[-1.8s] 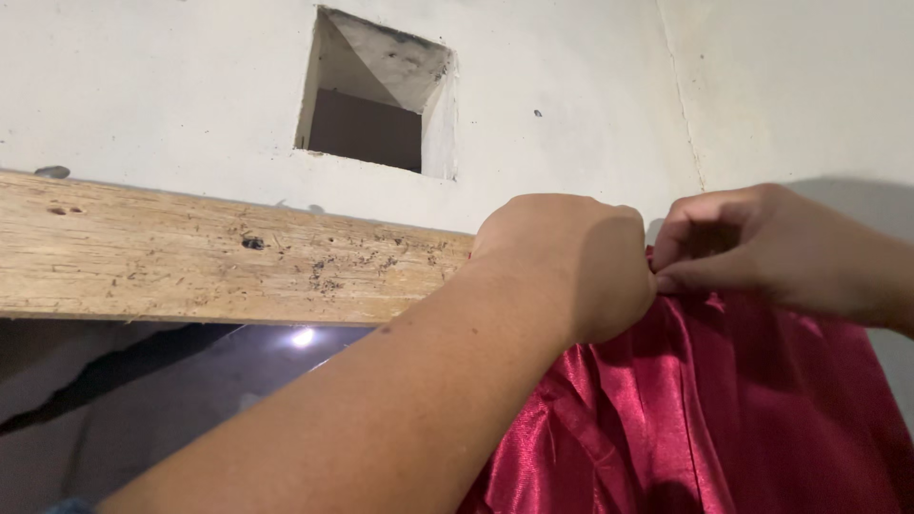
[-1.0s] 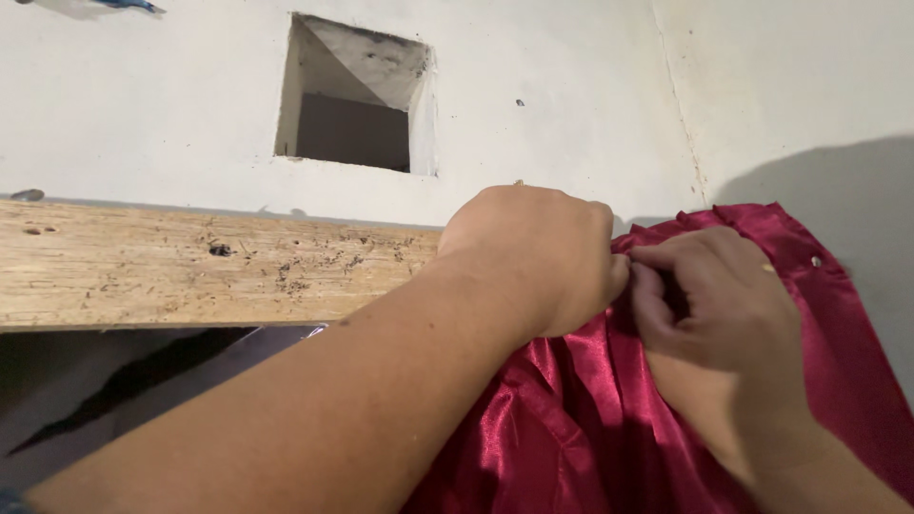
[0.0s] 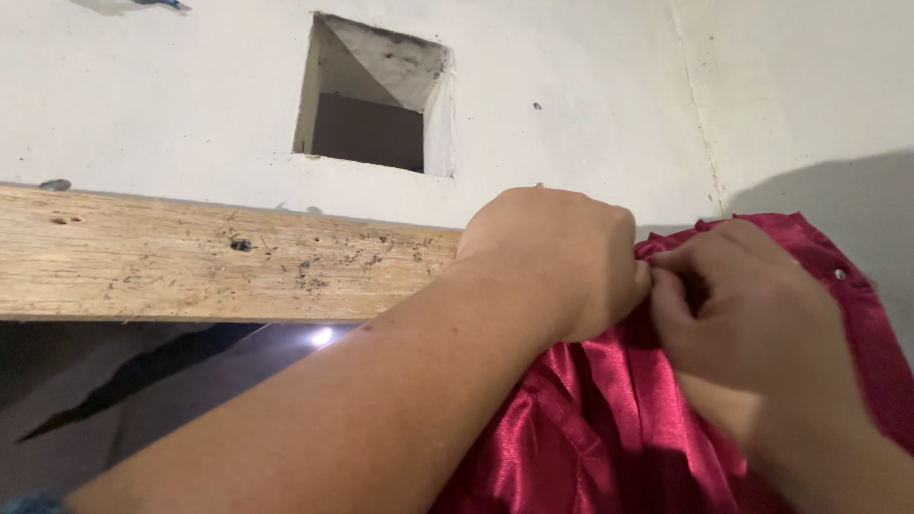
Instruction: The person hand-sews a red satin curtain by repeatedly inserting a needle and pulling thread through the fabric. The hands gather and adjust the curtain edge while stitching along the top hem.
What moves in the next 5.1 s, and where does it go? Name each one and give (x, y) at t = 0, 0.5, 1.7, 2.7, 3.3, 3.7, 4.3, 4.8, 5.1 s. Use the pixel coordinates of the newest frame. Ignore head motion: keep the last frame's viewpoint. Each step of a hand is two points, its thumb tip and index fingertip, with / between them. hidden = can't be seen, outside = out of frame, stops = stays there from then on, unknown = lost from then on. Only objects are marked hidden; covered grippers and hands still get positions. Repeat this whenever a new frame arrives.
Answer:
red satin curtain: (643, 393) (606, 387) (603, 390) (684, 402) (698, 411) (788, 420) (800, 459) (585, 386) (583, 392)
left hand: (639, 273)/(594, 274) (650, 282)/(671, 280) (614, 288)/(612, 279) (610, 309)/(555, 271) (601, 262)/(604, 237) (669, 441)/(671, 336) outside/(657, 460) (440, 198)/(448, 202) (442, 217)/(442, 225)
right hand: (662, 277)/(667, 272) (628, 380)/(656, 299) (630, 342)/(662, 303) (677, 285)/(679, 254) (691, 288)/(698, 267) (675, 246)/(674, 251) (658, 246)/(649, 225) (667, 242)/(660, 188) (511, 277)/(470, 231)

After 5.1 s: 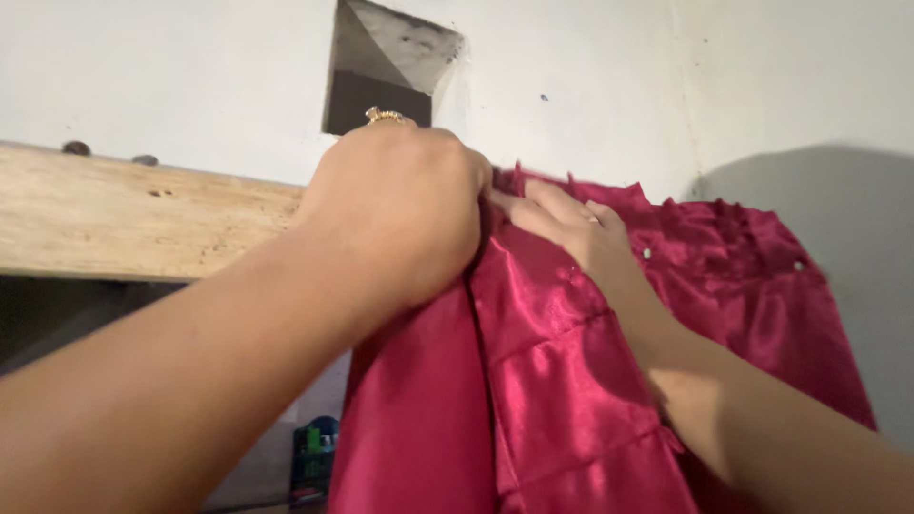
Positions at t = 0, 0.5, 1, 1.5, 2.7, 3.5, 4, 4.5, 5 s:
red satin curtain: (571, 350) (599, 356) (624, 336) (442, 285) (398, 238) (493, 315) (544, 303) (542, 331) (603, 357)
left hand: (456, 198)/(454, 206) (582, 488)/(657, 466) (659, 438)/(616, 414) (347, 92)/(311, 92) outside (484, 125)/(477, 125) (526, 145)/(493, 40) (530, 91)/(508, 122) (569, 220)/(534, 204)
right hand: (512, 253)/(477, 211) (499, 223)/(480, 242) (489, 213)/(474, 234) (486, 156)/(488, 145) (466, 109)/(473, 115) (506, 137)/(472, 135) (531, 128)/(519, 114) (514, 156)/(523, 117) (594, 236)/(583, 199)

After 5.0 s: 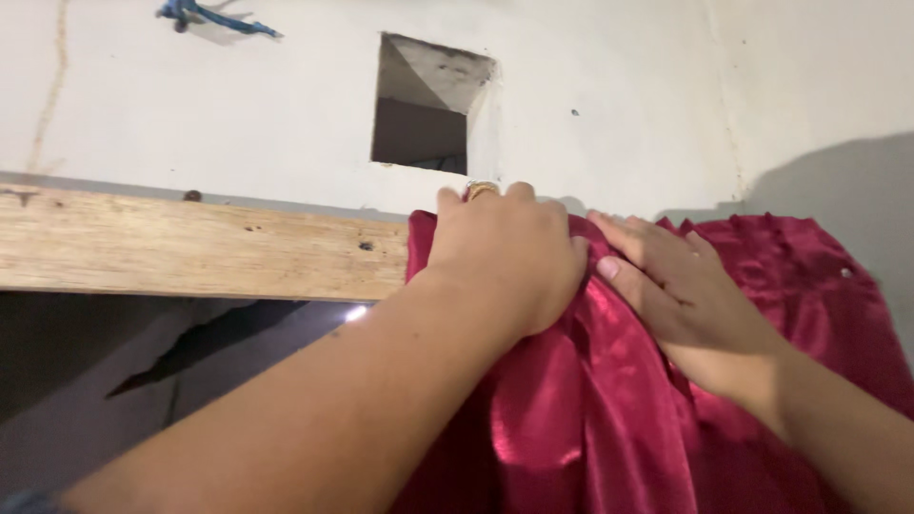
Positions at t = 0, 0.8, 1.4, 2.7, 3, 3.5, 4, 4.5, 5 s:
red satin curtain: (621, 378) (608, 369) (610, 359) (618, 354) (617, 352) (617, 325) (597, 331) (623, 314) (639, 324)
left hand: (579, 242)/(546, 226) (586, 227)/(568, 229) (556, 213)/(542, 197) (591, 266)/(563, 235) (572, 225)/(551, 204) (579, 229)/(547, 199) (590, 225)/(566, 193) (515, 230)/(493, 210) (576, 197)/(557, 177)
right hand: (607, 257)/(597, 219) (613, 300)/(623, 304) (654, 265)/(657, 256) (738, 217)/(731, 225) (617, 264)/(635, 232) (684, 250)/(744, 189) (627, 208)/(620, 192) (697, 205)/(700, 174) (623, 232)/(627, 226)

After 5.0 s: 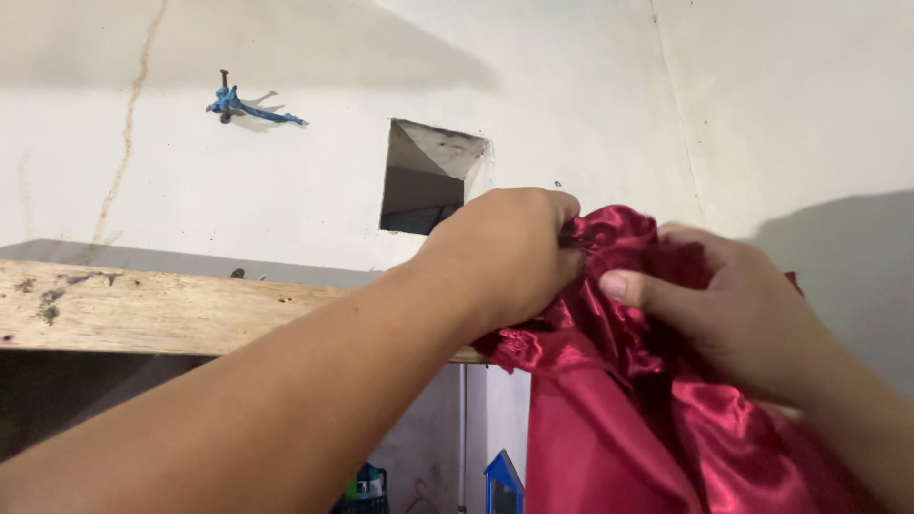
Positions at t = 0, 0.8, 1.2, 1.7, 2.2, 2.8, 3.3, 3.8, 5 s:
red satin curtain: (643, 378) (588, 357) (615, 367) (622, 381) (607, 365) (636, 403) (611, 370) (585, 383) (612, 406)
left hand: (579, 266)/(563, 246) (470, 192)/(462, 202) (444, 215)/(481, 192) (581, 246)/(546, 242) (483, 119)/(465, 124) (602, 267)/(576, 263) (517, 148)/(519, 157) (514, 205)/(490, 218) (574, 323)/(511, 285)
right hand: (625, 292)/(629, 285) (664, 273)/(648, 263) (673, 264)/(656, 279) (692, 231)/(670, 243) (688, 250)/(684, 283) (651, 242)/(655, 280) (687, 253)/(688, 276) (638, 268)/(648, 240) (605, 336)/(631, 357)

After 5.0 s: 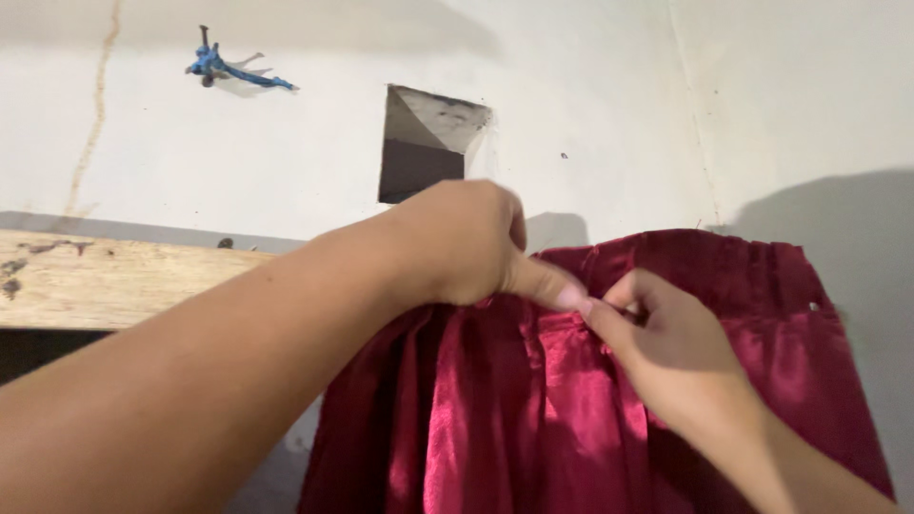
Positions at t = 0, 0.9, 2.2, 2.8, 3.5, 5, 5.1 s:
red satin curtain: (593, 385) (619, 381) (517, 404) (577, 388) (587, 389) (573, 391) (574, 391)
left hand: (557, 299)/(496, 259) (570, 205)/(556, 185) (554, 248)/(541, 244) (554, 287)/(514, 271) (575, 299)/(546, 282) (543, 244)/(548, 233) (556, 240)/(538, 235)
right hand: (590, 316)/(615, 337) (519, 353)/(493, 275) (534, 346)/(551, 277) (607, 328)/(608, 289) (621, 337)/(614, 302) (529, 279)/(532, 287) (548, 285)/(552, 296)

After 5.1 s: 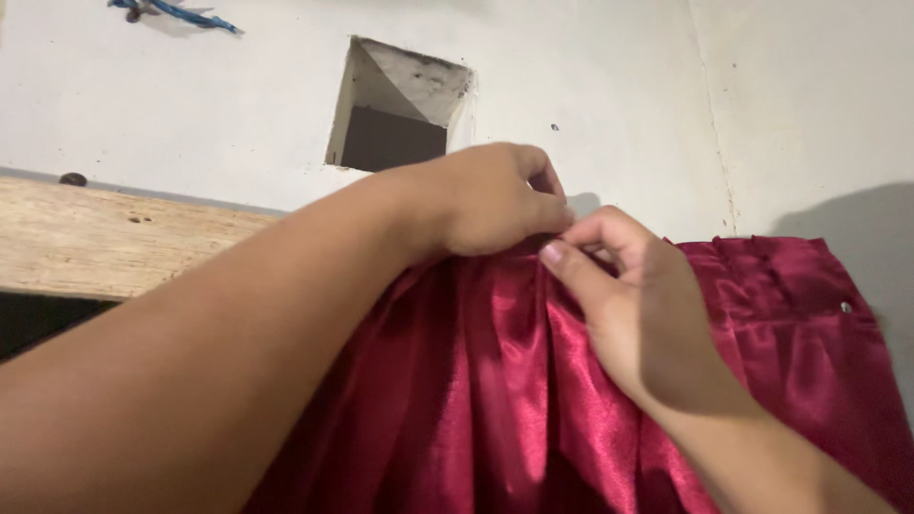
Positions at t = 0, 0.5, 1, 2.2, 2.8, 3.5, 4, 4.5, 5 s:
red satin curtain: (578, 378) (593, 374) (582, 364) (603, 352) (616, 366) (604, 349) (611, 361) (619, 352) (621, 358)
left hand: (564, 209)/(543, 207) (557, 234)/(544, 221) (601, 243)/(543, 219) (558, 205)/(541, 195) (624, 201)/(604, 219) (614, 202)/(586, 198) (606, 280)/(575, 258) (585, 257)/(570, 248) (588, 253)/(570, 250)
right hand: (553, 261)/(556, 274) (577, 285)/(587, 261) (604, 250)/(598, 250) (644, 287)/(682, 223) (656, 350)/(645, 305) (650, 298)/(657, 277) (643, 307)/(650, 299) (658, 297)/(656, 279) (649, 302)/(664, 288)

